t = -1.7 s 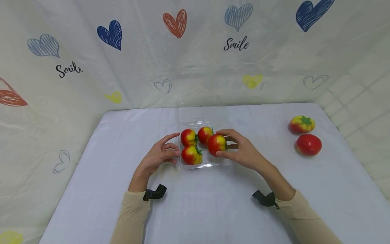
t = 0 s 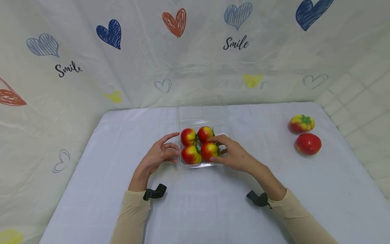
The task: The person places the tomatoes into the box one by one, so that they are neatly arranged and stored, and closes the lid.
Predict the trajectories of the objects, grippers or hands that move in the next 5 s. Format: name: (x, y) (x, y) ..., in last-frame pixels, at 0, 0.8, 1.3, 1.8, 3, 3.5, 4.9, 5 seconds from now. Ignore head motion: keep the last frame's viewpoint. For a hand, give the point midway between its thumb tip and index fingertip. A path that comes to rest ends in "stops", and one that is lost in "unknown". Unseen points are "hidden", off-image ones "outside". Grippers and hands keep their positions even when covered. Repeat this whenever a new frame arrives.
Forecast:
right hand: (214, 151) (214, 150) (215, 150) (215, 150) (228, 139) (236, 134) (267, 123) (270, 122)

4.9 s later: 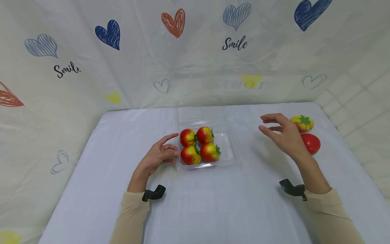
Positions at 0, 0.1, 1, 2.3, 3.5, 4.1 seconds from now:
right hand: (266, 123) (269, 122) (284, 119) (305, 118) (312, 122) (309, 124)

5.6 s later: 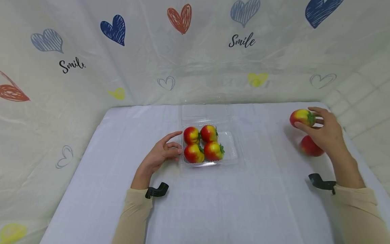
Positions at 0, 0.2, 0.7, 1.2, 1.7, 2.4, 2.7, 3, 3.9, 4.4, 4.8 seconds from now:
red and yellow tomato: (302, 119) (298, 117) (292, 117) (286, 120) (280, 121) (271, 124) (266, 126) (263, 126) (252, 129) (247, 130) (245, 129)
right hand: (311, 114) (307, 113) (298, 113) (291, 116) (287, 118) (274, 121) (270, 124) (267, 125) (256, 128) (250, 130) (248, 128)

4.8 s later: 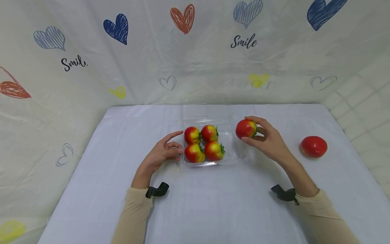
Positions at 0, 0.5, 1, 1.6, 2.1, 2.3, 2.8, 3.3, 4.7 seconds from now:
red and yellow tomato: (246, 129) (243, 129) (240, 129) (237, 129) (234, 130) (233, 130) (230, 130) (229, 131) (227, 134)
right hand: (249, 129) (246, 128) (244, 128) (242, 128) (240, 129) (239, 129) (237, 129) (235, 131) (232, 134)

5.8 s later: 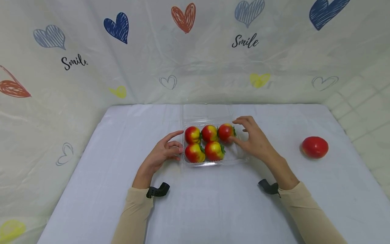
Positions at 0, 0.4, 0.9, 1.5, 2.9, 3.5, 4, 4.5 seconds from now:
right hand: (237, 131) (243, 129) (250, 129) (262, 127) (286, 130) (288, 132) (295, 131) (304, 132)

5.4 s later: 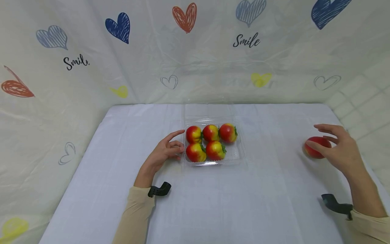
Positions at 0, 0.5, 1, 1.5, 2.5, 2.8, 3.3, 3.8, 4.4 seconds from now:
mostly red tomato: (317, 147) (317, 147) (317, 146) (314, 146) (298, 137) (290, 139) (281, 138) (276, 137) (268, 137)
right hand: (319, 133) (321, 138) (319, 144) (314, 143) (304, 137) (296, 137) (286, 136) (279, 136) (271, 135)

